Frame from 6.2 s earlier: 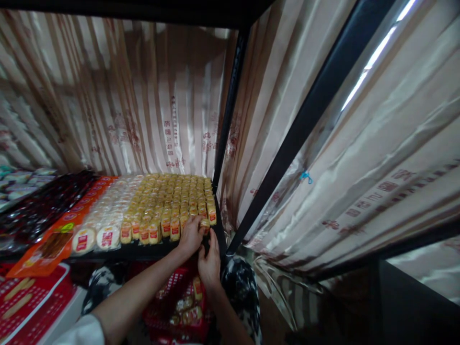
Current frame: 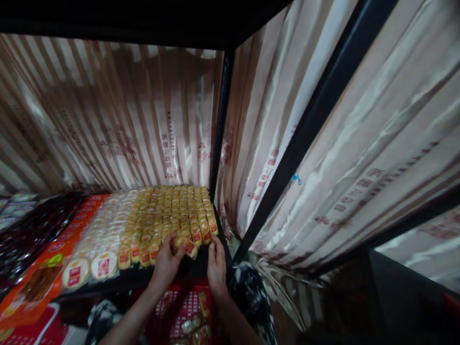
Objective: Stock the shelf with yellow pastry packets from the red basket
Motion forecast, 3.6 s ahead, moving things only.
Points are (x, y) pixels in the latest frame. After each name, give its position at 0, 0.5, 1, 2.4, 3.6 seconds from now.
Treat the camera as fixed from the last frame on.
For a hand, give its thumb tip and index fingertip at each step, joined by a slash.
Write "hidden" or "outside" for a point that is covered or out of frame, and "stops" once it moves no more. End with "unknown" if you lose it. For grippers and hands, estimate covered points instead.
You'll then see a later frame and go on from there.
yellow pastry packet: (185, 245) (193, 223) (207, 198) (214, 199) (215, 199)
left hand: (184, 242)/(178, 235) (190, 220)/(188, 213) (204, 199)/(204, 192) (214, 198)/(217, 198) (213, 195)/(214, 193)
right hand: (212, 244)/(211, 237) (218, 218)/(218, 215) stops

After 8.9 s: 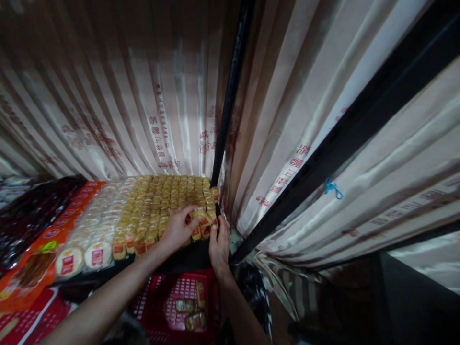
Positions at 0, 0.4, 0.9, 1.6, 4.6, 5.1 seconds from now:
yellow pastry packet: (203, 218) (217, 194) (217, 196) (218, 194) (216, 199) (216, 199)
left hand: (199, 215)/(200, 209) (217, 191)/(218, 185) (217, 195)/(219, 193) (217, 195)/(220, 195) unknown

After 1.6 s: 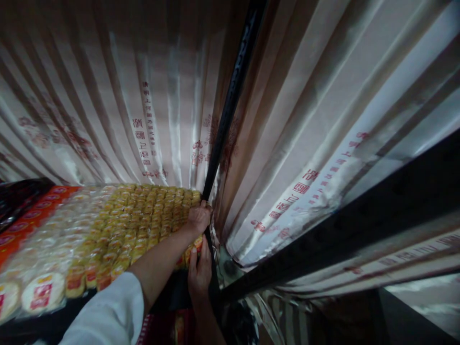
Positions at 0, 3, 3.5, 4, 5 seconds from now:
yellow pastry packet: hidden hidden outside (159, 337) (166, 279)

